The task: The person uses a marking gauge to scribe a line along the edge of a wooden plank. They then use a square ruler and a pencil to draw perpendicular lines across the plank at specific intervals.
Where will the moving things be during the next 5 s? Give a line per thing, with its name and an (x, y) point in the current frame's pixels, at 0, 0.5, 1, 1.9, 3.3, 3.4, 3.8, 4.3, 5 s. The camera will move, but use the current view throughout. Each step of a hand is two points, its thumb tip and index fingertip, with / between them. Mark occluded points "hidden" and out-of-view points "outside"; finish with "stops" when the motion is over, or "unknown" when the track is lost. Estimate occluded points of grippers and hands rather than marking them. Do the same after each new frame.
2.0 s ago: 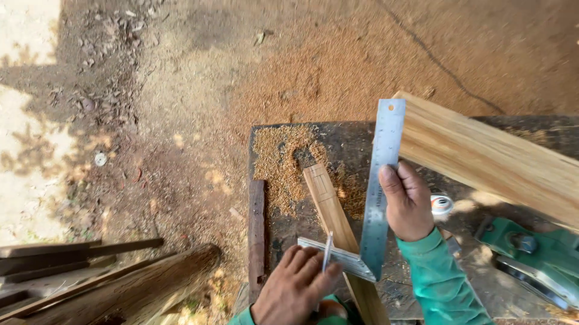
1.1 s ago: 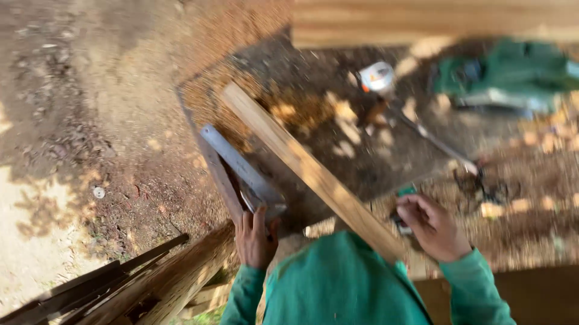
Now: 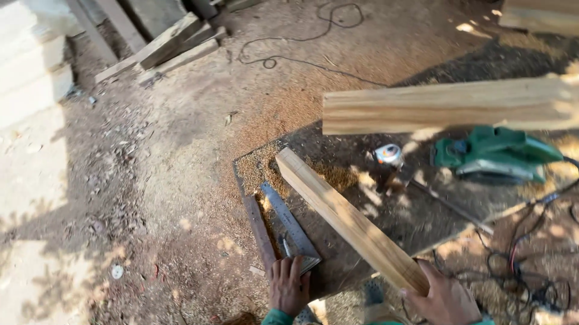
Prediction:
metal try square: (292, 227) (281, 242) (295, 311) (276, 306) (274, 242) (272, 237) (317, 214) (323, 215) (330, 219)
short wooden plank with pencil marks: (353, 224) (357, 224) (345, 223) (365, 209) (366, 222) (365, 222) (344, 239) stops
thin marking pen: (287, 248) (273, 269) (270, 312) (254, 303) (270, 271) (271, 270) (314, 240) (334, 238) (345, 239)
left hand: (307, 273)/(301, 258) (299, 284)/(286, 270) (303, 314)/(290, 305) (281, 311)/(275, 300) (306, 287)/(292, 274) (310, 285)/(293, 273) (338, 266)/(334, 257) (347, 258)/(346, 247) (359, 269)/(358, 246)
right hand: (406, 291)/(416, 262) (420, 277)/(412, 258) (418, 277)/(401, 245) (440, 261)/(420, 226) (427, 295)/(420, 260) (428, 294)/(426, 256) (374, 223)/(360, 207) (310, 204)/(301, 186) (317, 207)/(310, 193)

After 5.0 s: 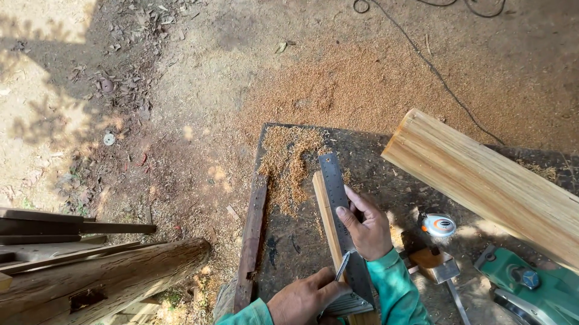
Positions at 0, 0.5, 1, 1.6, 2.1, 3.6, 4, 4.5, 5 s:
metal try square: (344, 237) (344, 237) (344, 238) (341, 239) (341, 238) (339, 236) (340, 236) (340, 235) (373, 245)
thin marking pen: (342, 268) (343, 270) (300, 257) (304, 203) (308, 213) (305, 206) (305, 208) (308, 202) (283, 238)
left hand: (332, 310)/(350, 288) (335, 304)/(351, 290) (316, 250)/(327, 241) (310, 208)/(316, 195) (316, 210)/(323, 204) (313, 206)/(322, 199) (314, 207)/(322, 200) (314, 202)/(324, 195) (291, 258)/(295, 257)
right hand: (340, 212)/(344, 189) (339, 213)/(343, 190) (341, 212)/(345, 189) (337, 215)/(342, 191) (338, 210)/(344, 189) (336, 208)/(343, 187) (336, 209)/(343, 188) (336, 208)/(344, 187) (384, 221)/(374, 220)

